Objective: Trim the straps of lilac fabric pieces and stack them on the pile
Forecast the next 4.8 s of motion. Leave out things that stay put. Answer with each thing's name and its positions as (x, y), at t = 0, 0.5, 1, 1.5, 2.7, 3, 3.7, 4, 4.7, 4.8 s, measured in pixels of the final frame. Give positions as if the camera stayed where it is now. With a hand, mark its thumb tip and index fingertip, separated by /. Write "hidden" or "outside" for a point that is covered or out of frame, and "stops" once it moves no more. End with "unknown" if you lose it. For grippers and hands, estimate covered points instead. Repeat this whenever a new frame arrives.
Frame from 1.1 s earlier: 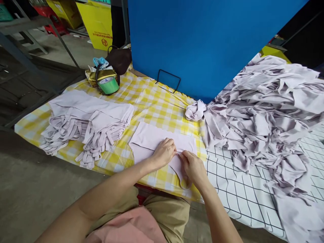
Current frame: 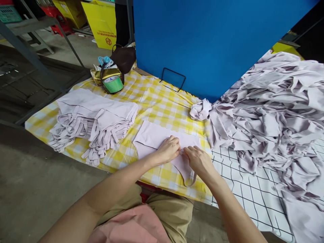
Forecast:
left hand: (180, 152)/(179, 153) (179, 151)/(179, 152) (174, 160)/(182, 158) (174, 165)/(184, 157) (145, 154)/(151, 144) (144, 155)/(151, 144) (152, 152)/(155, 154) (151, 155)/(152, 159) (150, 152)/(152, 153) (150, 149)/(155, 148)
right hand: (189, 153)/(185, 157) (186, 151)/(182, 154) (193, 185)/(189, 184) (190, 204)/(190, 197) unknown

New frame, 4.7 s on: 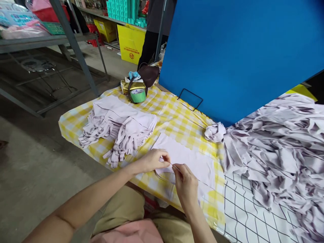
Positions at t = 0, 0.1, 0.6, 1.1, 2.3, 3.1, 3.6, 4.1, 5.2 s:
lilac fabric top with straps: (183, 159) (183, 158) (184, 157) (183, 157) (183, 160) (187, 164) (186, 162) (189, 164) (150, 151)
left hand: (168, 164)/(169, 166) (166, 161)/(171, 161) (170, 158)/(170, 159) (171, 158)/(170, 159) (166, 158)/(170, 162) (168, 162)/(171, 162) (190, 182)/(199, 177) (175, 149)/(178, 142) (92, 104)/(93, 106)
right hand: (175, 167)/(170, 168) (176, 164)/(172, 167) (178, 163)/(174, 166) (178, 162)/(174, 164) (166, 170)/(166, 180) (152, 203)/(150, 192) (200, 219)/(197, 220) (219, 204)/(216, 199) unknown

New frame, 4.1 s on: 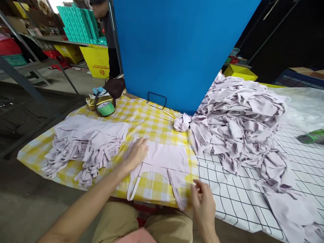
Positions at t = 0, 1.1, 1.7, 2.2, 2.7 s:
lilac fabric top with straps: (159, 158) (104, 156) (96, 130) (87, 127) (90, 129)
left hand: (148, 148)/(150, 142) (30, 129)/(38, 131) (71, 114)/(74, 115) unknown

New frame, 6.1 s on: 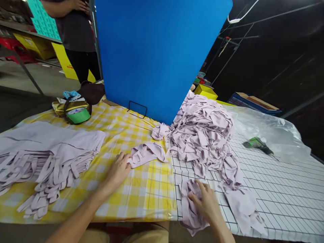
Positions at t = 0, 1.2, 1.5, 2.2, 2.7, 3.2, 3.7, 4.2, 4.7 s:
lilac fabric top with straps: (148, 153) (124, 162) (129, 177) (121, 185) (123, 185) (114, 181) (118, 173) (129, 174) (149, 180)
left hand: (127, 165)/(132, 159) (90, 155)/(95, 156) (102, 160)/(103, 163) (110, 176)/(110, 185) (109, 184)/(114, 171) unknown
right hand: (191, 189)/(191, 181) (153, 148)/(156, 151) (156, 153)/(158, 156) (125, 159)/(128, 165) (123, 165)/(124, 169) (136, 144)/(141, 152) (121, 188)/(119, 188) (116, 178)/(111, 173) (127, 150)/(127, 142)

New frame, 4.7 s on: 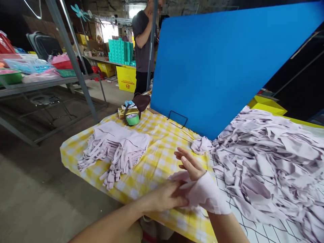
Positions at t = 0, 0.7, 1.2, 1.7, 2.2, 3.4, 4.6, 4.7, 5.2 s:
lilac fabric top with straps: (201, 192) (164, 189) (164, 190) (170, 171) (166, 183) (183, 200) (181, 196) (181, 195) (176, 201)
left hand: (189, 200)/(190, 192) (159, 170)/(161, 162) (150, 183)/(149, 183) (133, 159)/(134, 156) (168, 168)/(168, 166) (178, 185)/(183, 180) (179, 183)/(187, 180) (181, 186)/(189, 185) (170, 200)/(168, 200)
right hand: (181, 156)/(176, 149) (177, 177)/(172, 175) (178, 181)/(177, 180) (211, 175)/(206, 171) (170, 181)/(168, 168) (182, 196)/(177, 195) (207, 196)/(206, 198) (205, 197)/(204, 197) (203, 207)/(203, 211)

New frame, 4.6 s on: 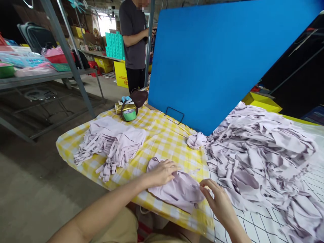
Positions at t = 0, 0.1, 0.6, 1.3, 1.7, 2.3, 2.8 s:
lilac fabric top with straps: (175, 187) (174, 186) (169, 192) (165, 187) (173, 193) (165, 164) (164, 163)
left hand: (173, 175)/(181, 173) (175, 178)/(183, 177) (163, 190)/(161, 190) (153, 146)/(156, 145) (165, 202)/(164, 197) (155, 163)/(157, 160) (143, 167)/(144, 169)
right hand: (199, 186)/(198, 188) (197, 187)/(196, 187) (194, 196)/(194, 200) (184, 205)/(185, 215) (204, 188)/(202, 192) (196, 172)/(192, 169) (187, 171)/(183, 170)

